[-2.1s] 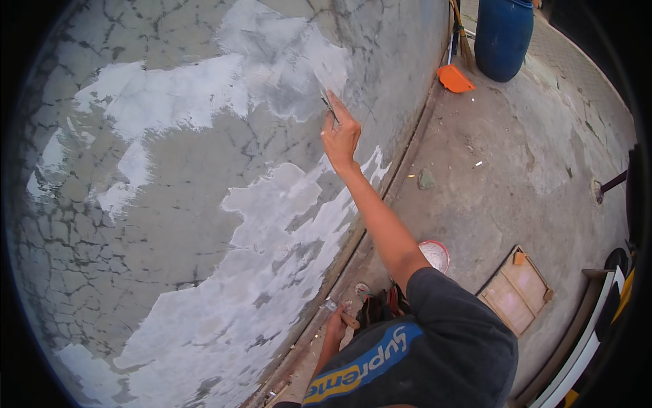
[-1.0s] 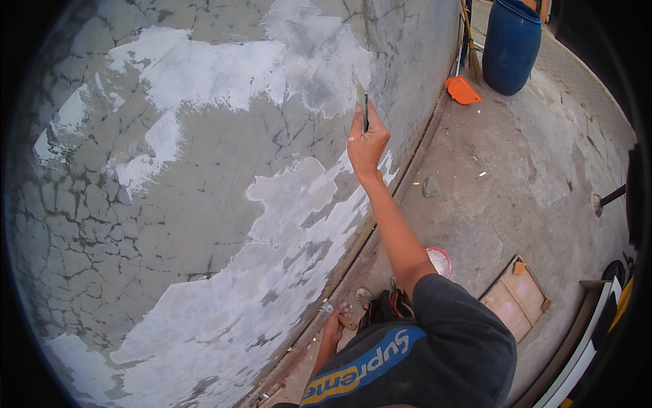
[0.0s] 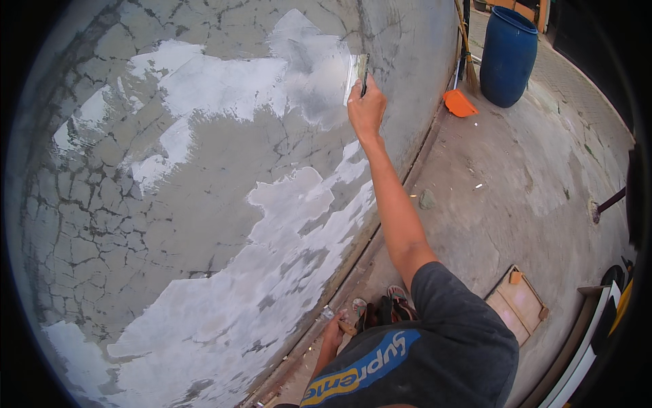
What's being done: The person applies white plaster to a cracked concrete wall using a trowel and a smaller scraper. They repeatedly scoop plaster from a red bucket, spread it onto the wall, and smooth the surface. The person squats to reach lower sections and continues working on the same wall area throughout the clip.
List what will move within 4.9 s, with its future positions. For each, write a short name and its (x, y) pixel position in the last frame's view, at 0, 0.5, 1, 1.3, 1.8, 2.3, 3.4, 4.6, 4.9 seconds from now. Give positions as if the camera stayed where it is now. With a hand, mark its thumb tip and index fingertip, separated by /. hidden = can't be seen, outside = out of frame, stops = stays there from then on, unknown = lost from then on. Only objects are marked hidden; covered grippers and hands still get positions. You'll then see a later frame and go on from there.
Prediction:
wide rectangular metal plastering blade: (356, 75) (300, 93) (359, 75) (333, 49) (335, 57) (376, 59) (387, 50) (357, 235) (344, 253)
small putty knife with wooden handle: (338, 321) (337, 319) (336, 319) (333, 319) (333, 319) (335, 311) (332, 314) (342, 292) (342, 297)
left hand: (340, 312)/(345, 311) (338, 311)/(343, 309) (337, 310)/(342, 308) (335, 311)/(339, 309) (336, 310)/(341, 308) (339, 303)/(344, 302) (332, 305)/(337, 303) (354, 288)/(351, 282) (355, 269)/(359, 261)
right hand: (357, 83)/(364, 69) (311, 106)/(315, 77) (359, 77)/(366, 64) (333, 63)/(340, 44) (331, 82)/(336, 57) (382, 64)/(390, 52) (390, 59)/(396, 51) (364, 240)/(364, 234) (353, 257)/(355, 256)

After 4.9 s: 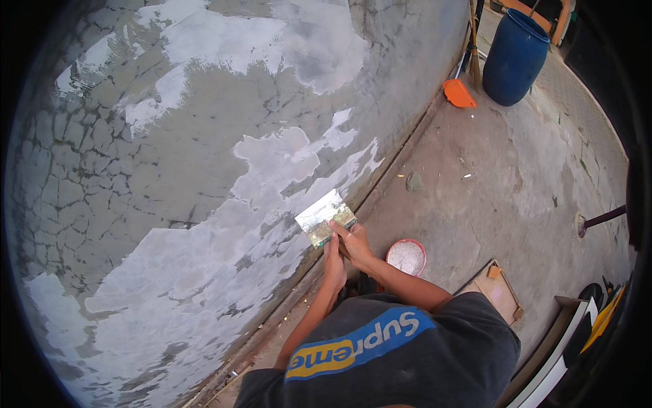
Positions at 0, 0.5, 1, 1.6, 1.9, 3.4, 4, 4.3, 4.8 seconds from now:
wide rectangular metal plastering blade: (325, 217) (386, 72) (358, 75) (359, 91) (352, 96) (351, 216) (337, 218) (333, 222) (330, 232)
small putty knife with wooden handle: (320, 263) (320, 271) (314, 271) (320, 268) (314, 276) (363, 248) (399, 222) (392, 224) (353, 225)
left hand: (334, 235)/(339, 228) (327, 266)/(320, 256) (317, 266)/(316, 258) (323, 264)/(322, 255) (316, 271)/(316, 265) (345, 228)/(352, 220) (334, 230)/(341, 219) (330, 234)/(339, 224) (325, 242)/(333, 234)
right hand: (333, 222)/(335, 221) (387, 80)/(389, 69) (359, 89)/(359, 73) (353, 106)/(357, 90) (346, 110)/(354, 90) (354, 246)/(356, 234) (410, 236)/(411, 223) (403, 236)/(404, 226) (362, 236)/(364, 224)

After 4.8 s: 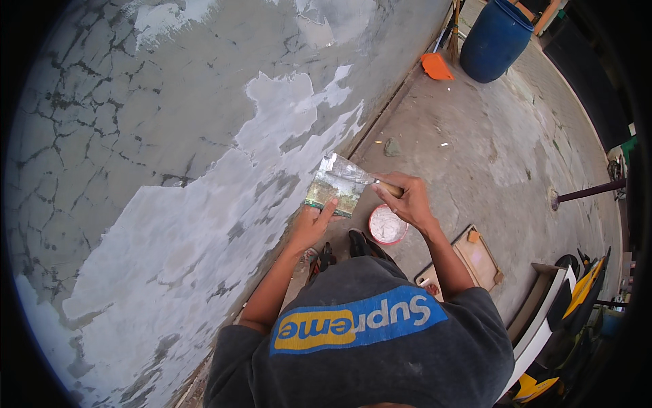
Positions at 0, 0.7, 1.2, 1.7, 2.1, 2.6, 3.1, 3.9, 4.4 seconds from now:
wide rectangular metal plastering blade: (335, 188) (321, 190) (320, 190) (323, 185) (315, 186) (308, 176) (333, 196) (348, 183) (350, 166)
small putty knife with wooden handle: (365, 177) (358, 169) (383, 186) (382, 168) (362, 195) (375, 189) (353, 222) (297, 189) (302, 203)
left hand: (332, 198)/(337, 191) (308, 191)/(317, 186) (308, 189)/(317, 182) (312, 187)/(318, 179) (303, 189)/(312, 186) (295, 185)/(304, 177) (323, 199)/(319, 185) (330, 201)/(303, 182) (327, 206)/(301, 189)
right hand: (376, 188)/(376, 176) (378, 182)/(366, 167) (412, 194)/(394, 184) (394, 189)/(390, 173) (383, 205)/(374, 194) (385, 206)/(378, 191) (334, 221)/(334, 202) (370, 190)/(359, 181) (354, 175)/(352, 169)

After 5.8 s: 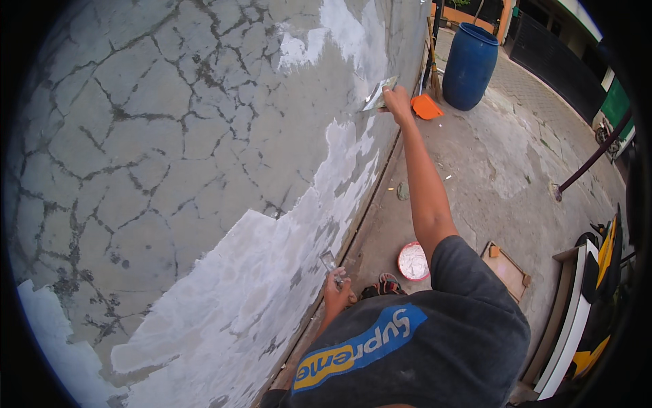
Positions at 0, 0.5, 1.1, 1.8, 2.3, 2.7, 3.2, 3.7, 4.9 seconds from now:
wide rectangular metal plastering blade: (380, 94) (375, 80) (390, 61) (373, 87) (399, 88) (376, 87) (398, 75) (363, 76) (374, 61)
small putty knife with wooden handle: (336, 273) (337, 269) (349, 265) (339, 270) (352, 264) (339, 269) (348, 262) (343, 263) (338, 265)
left hand: (348, 279)/(342, 268) (349, 275)/(343, 265) (359, 273)/(355, 262) (352, 277)/(346, 267) (364, 274)/(359, 263) (354, 276)/(348, 266) (361, 273)/(355, 262) (356, 274)/(350, 264) (353, 274)/(347, 265)
right hand: (383, 88)/(383, 96) (371, 74)/(374, 80) (393, 57)/(396, 61) (368, 88)/(373, 86) (396, 94)/(401, 91) (375, 91)/(379, 90) (390, 80)/(393, 73) (369, 89)/(371, 78) (375, 71)/(375, 64)

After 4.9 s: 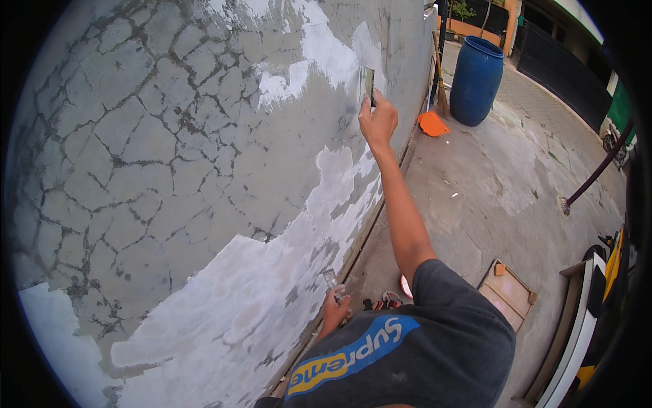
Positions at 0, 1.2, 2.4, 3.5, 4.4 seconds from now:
wide rectangular metal plastering blade: (366, 88) (315, 120) (382, 79) (334, 128) (379, 111)
right hand: (367, 98)/(367, 90) (321, 145)/(322, 120) (380, 92)/(381, 88) (350, 143)/(350, 125) (382, 123)/(383, 116)

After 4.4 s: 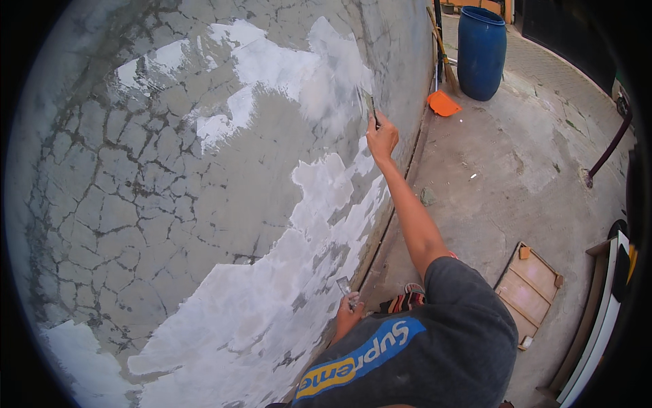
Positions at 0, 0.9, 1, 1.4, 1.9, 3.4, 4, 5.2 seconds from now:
wide rectangular metal plastering blade: (368, 106) (353, 146) (359, 163) (373, 255) (383, 259) (407, 247) (400, 253) (371, 265)
small putty knife with wooden handle: (348, 294) (349, 291) (347, 288) hidden hidden (457, 225) (438, 231) (431, 240)
left hand: (361, 302)/(355, 292) (362, 297)/(357, 289) (360, 294)/(354, 286) (372, 267)/(378, 262) (369, 267)/(382, 255) (415, 258)/(402, 247) (411, 265)/(399, 257) (383, 280)/(392, 259)
right hand: (372, 119)/(373, 110) (359, 159)/(358, 153) (367, 174)/(365, 171) (375, 268)/(376, 261) (389, 282)/(394, 258) (470, 234)/(462, 226) (455, 239)/(446, 232) (446, 251)/(438, 244)

